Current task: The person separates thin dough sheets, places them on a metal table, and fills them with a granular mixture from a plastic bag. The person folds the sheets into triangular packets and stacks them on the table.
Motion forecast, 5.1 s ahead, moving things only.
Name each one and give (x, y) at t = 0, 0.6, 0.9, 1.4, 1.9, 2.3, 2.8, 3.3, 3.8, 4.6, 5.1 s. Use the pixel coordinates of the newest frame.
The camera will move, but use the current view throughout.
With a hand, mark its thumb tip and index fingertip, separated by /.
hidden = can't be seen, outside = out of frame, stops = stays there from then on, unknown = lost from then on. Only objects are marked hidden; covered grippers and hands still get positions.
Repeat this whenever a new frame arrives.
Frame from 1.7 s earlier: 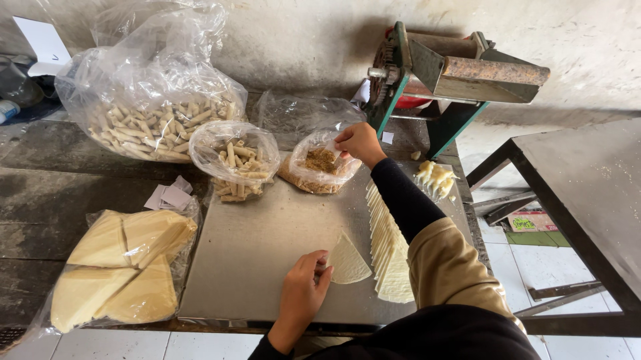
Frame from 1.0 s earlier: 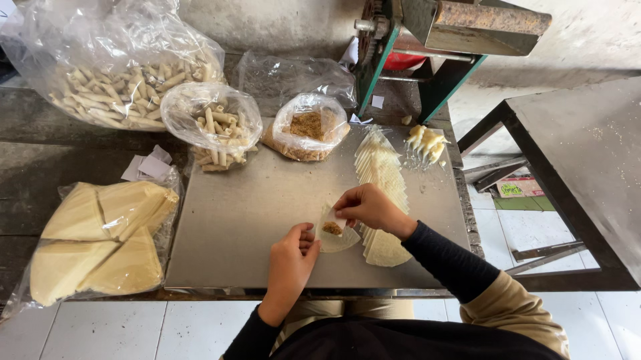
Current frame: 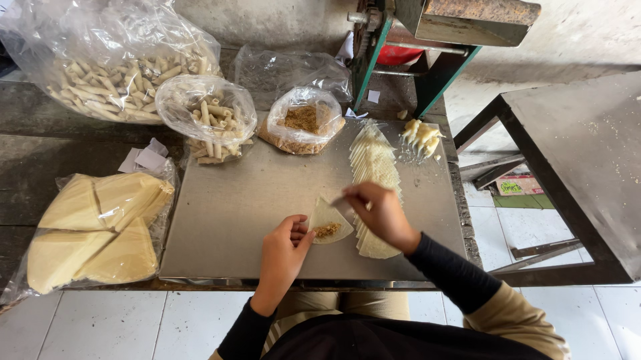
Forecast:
thin triangular dough sheet: (329, 224) (329, 222) (329, 220) (327, 219) (324, 216) (324, 215) (325, 220) (324, 215) (326, 212) (324, 208) (317, 189)
small white paper scoop: (340, 202) (294, 119) stops
left hand: (314, 231)/(306, 217) (318, 231)/(312, 216) (320, 230)/(318, 223) (323, 233)/(321, 230) (321, 240)/(320, 230) (326, 239)/(320, 230) (321, 230)/(318, 225) (322, 223)/(316, 222) (324, 222)/(317, 220) (323, 218)/(317, 216) (316, 174)/(308, 169)
right hand: (348, 197)/(345, 193) (355, 197)/(341, 189) (343, 227)/(351, 221) (338, 228)/(343, 218) (332, 237)/(327, 225) (332, 230)/(332, 228) (332, 223)/(332, 222) (331, 220)/(336, 216) (334, 218)/(339, 214) (333, 216)/(335, 211) (321, 175)/(330, 170)

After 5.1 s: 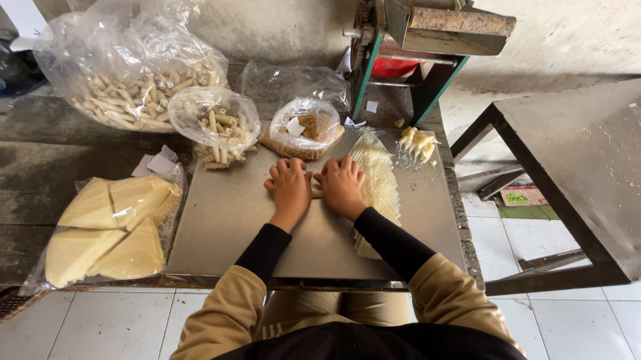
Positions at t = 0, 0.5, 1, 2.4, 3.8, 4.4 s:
thin triangular dough sheet: (317, 193) (271, 157) (220, 117) stops
thin triangular dough sheet: hidden hidden (375, 235) (321, 208) stops
small white paper scoop: (295, 127) (295, 127) (295, 127) (289, 122) (310, 110) (318, 198)
left hand: (313, 175)/(305, 170) (240, 100)/(230, 108) (362, 241)/(360, 237) (297, 200)/(294, 192) stops
right hand: (318, 176)/(327, 171) (380, 212)/(383, 202) (380, 241)/(378, 237) (283, 113)/(285, 105) (305, 104)/(305, 101) (318, 189)/(316, 185)

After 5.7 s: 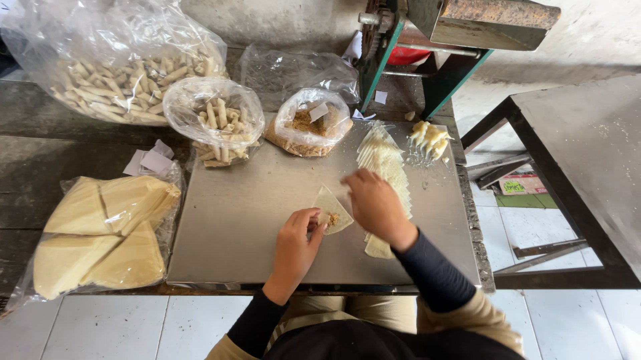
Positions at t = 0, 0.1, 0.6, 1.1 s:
left hand: (325, 224)/(319, 211) (325, 225)/(321, 216) (329, 234)/(326, 224) (325, 234)/(326, 226)
right hand: (354, 193)/(343, 182) (349, 211)/(351, 204) (346, 220)/(350, 217) (351, 219)/(354, 215)

